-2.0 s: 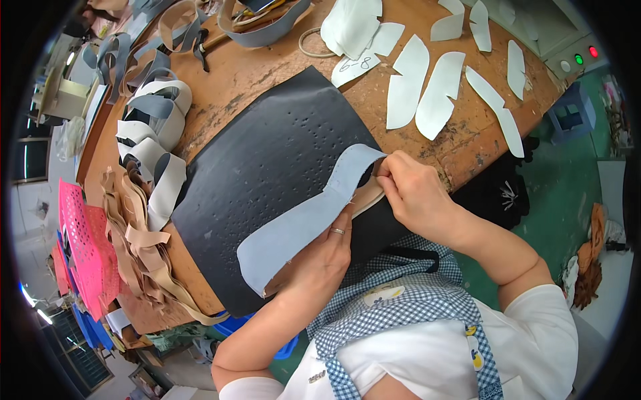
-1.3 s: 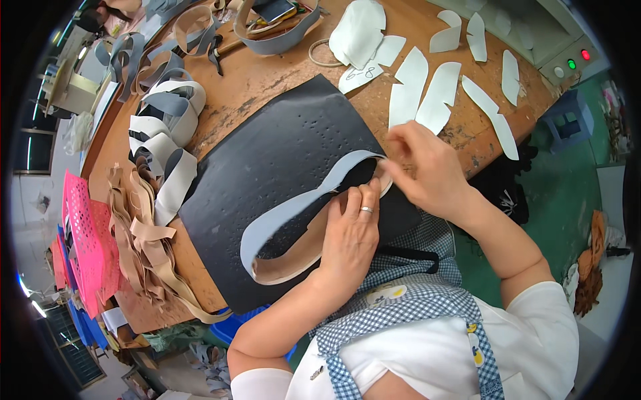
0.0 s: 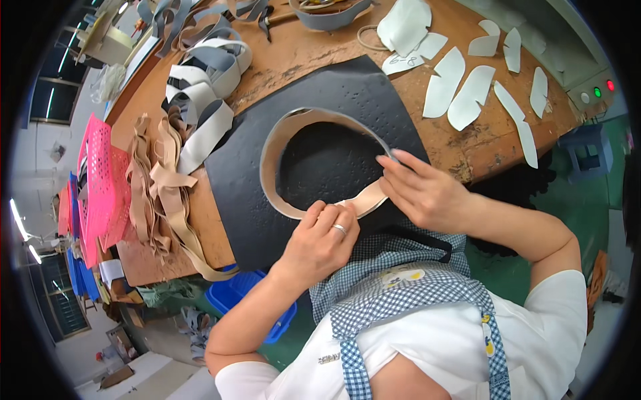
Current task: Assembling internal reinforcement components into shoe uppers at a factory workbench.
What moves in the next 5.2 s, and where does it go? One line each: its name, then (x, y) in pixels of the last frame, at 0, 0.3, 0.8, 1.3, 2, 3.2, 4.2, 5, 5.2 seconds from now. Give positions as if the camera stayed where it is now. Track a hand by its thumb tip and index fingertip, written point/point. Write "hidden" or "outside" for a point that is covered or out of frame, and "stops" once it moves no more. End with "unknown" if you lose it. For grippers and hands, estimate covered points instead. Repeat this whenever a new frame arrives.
gray shoe upper loop with tan lining: (327, 163) (373, 173) (384, 178) (382, 174) (373, 182) (380, 183) (366, 190) (363, 207) (362, 209)
left hand: (345, 227)/(355, 208) (332, 241)/(343, 223) (321, 236)/(329, 221) (325, 234)/(330, 223) (351, 235)/(360, 216) (355, 204)/(348, 209) (336, 221)/(331, 228) (316, 248)/(314, 247) (314, 247)/(313, 246)
right hand: (408, 198)/(392, 179) (419, 220)/(407, 191) (377, 231)/(364, 213) (368, 214)/(366, 208) (401, 193)/(402, 184) (373, 234)/(375, 199) (360, 245)/(360, 207) (357, 258)/(350, 231) (357, 259)/(350, 230)

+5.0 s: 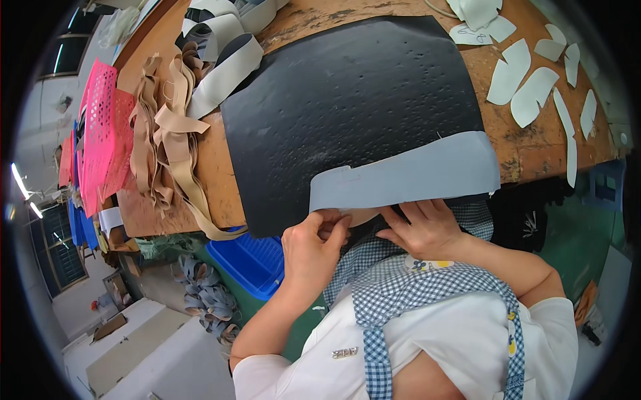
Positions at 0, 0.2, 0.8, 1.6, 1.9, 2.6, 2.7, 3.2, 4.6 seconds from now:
gray shoe upper loop with tan lining: (403, 182) (401, 183) (397, 189) (413, 166) (372, 174) (379, 133) (374, 132) (369, 127) (338, 146)
left hand: (344, 220)/(341, 218) (342, 219)/(339, 217) (341, 217)/(338, 218) (331, 229)/(328, 213) (305, 231)/(305, 214) (359, 216)/(361, 197) (360, 216)/(363, 197) (376, 215)/(375, 203) (358, 206)/(357, 194)
right hand: (384, 237)/(384, 206) (384, 237)/(384, 205) (383, 243)/(370, 211) (367, 236)/(351, 214) (382, 222)/(367, 205) (408, 202)/(392, 185) (406, 201)/(391, 185) (402, 204)/(390, 188) (392, 215)/(378, 198)

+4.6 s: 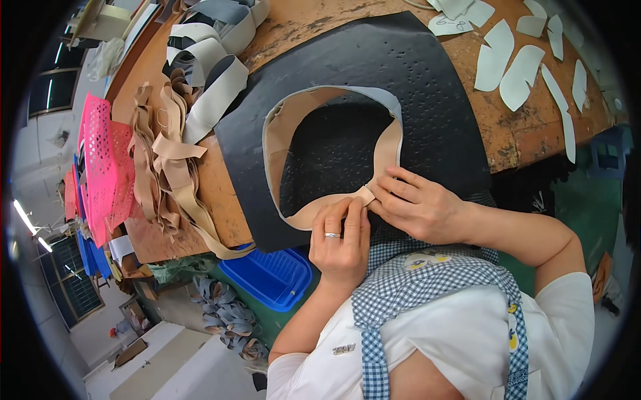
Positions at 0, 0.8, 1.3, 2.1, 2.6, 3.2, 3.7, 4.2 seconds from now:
gray shoe upper loop with tan lining: (333, 155) (333, 154) (335, 152) (327, 144) (315, 127) (335, 138) (345, 165) (350, 158)
left hand: (359, 212)/(357, 200) (360, 212)/(365, 196) (361, 219)/(367, 197) (334, 212)/(335, 196) (339, 190)/(338, 183) (287, 94)/(276, 90) (300, 113)/(292, 115) (317, 116)/(308, 93)
right hand: (394, 217)/(377, 201) (395, 216)/(379, 202) (401, 199)/(385, 191) (379, 206)/(365, 189) (367, 183)/(379, 178) (302, 89)/(299, 78) (318, 109)/(323, 102) (370, 113)/(366, 94)

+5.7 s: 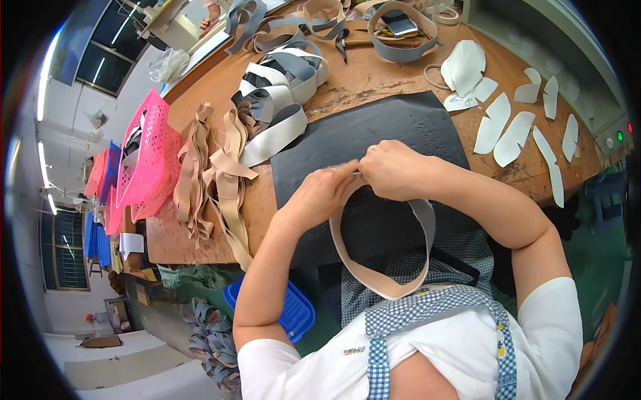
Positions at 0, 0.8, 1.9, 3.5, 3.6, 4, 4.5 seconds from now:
gray shoe upper loop with tan lining: (383, 235) (367, 234) outside (401, 29) stops
gray and white shoe upper loop: (273, 135) (273, 135) (273, 135) (360, 169) (364, 164) (359, 140) (362, 144)
white notched reinforcement piece: (513, 138) (513, 138) (513, 138) (513, 138) (513, 138) (513, 138) (526, 92)
left hand: (352, 179)/(358, 163) (340, 190)/(335, 197) (333, 206)/(328, 191) (377, 228)/(379, 214) (375, 220)/(377, 207) (376, 191)/(377, 173) (418, 212)/(426, 201)
right hand: (378, 180)/(376, 179) (370, 176)/(371, 174) (388, 11)/(384, 7) (390, 141)/(391, 125) (391, 135)/(393, 120) (443, 107)/(446, 94) (547, 84)/(544, 85)

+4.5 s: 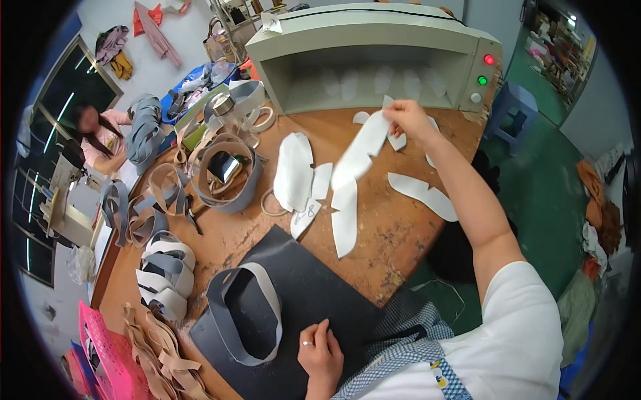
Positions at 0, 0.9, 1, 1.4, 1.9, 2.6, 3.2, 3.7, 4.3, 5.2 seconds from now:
gray and white shoe upper loop: (245, 313) (245, 313) (245, 313) (245, 313) (245, 313) (245, 313) (245, 313) (273, 311) (279, 317) (271, 324)
white notched reinforcement piece: hidden hidden hidden hidden (311, 99) (318, 352) (322, 305) (335, 278) (329, 311) (315, 314)
left hand: (328, 332)/(326, 323) (326, 334)/(326, 327) (326, 333)/(326, 326) (331, 337)/(331, 329) (328, 327)/(326, 322) (325, 361)/(321, 350) (247, 364)/(251, 351) (288, 314)/(277, 308) (294, 321)/(301, 312) (296, 328)/(303, 317)
right hand: (380, 116)/(379, 119) (345, 84)/(346, 79) (352, 83)/(354, 79) (359, 77)/(364, 76) (315, 78)/(306, 73) (302, 318)/(286, 304) (322, 292)/(313, 290) (339, 256)/(326, 260) (320, 310)/(312, 287) (310, 321)/(302, 298)

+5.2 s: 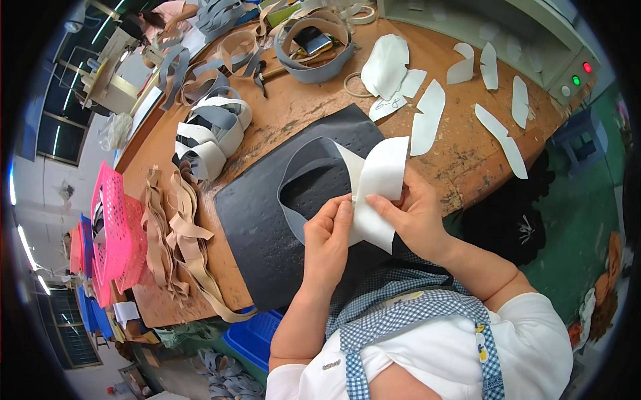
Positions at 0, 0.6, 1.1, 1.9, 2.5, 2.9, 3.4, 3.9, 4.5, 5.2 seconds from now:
gray and white shoe upper loop: (325, 192) (313, 197) (305, 200) (293, 210) (290, 214) (292, 209) (304, 199) (324, 189) (346, 194) (350, 193)
white notched reinforcement piece: (379, 195) (340, 203) (336, 209) (328, 222) (329, 226) (328, 222) (324, 211) (300, 187) (333, 207) (334, 224)
left hand: (353, 205)/(361, 197) (321, 226)/(322, 214) (332, 222)/(329, 208) (325, 221)/(326, 207) (328, 231)/(325, 212) (324, 228)/(323, 215) (313, 220)/(318, 219) (292, 217)/(290, 228) (347, 237)/(336, 238) (333, 217)/(321, 207)
right hand: (372, 200)/(373, 173) (343, 199)/(345, 184) (339, 201)/(339, 182) (325, 202)/(328, 182) (314, 201)/(313, 176) (301, 192)/(303, 160) (310, 148)/(315, 140) (341, 214)/(320, 185) (340, 201)/(341, 215) (354, 240)/(342, 222)

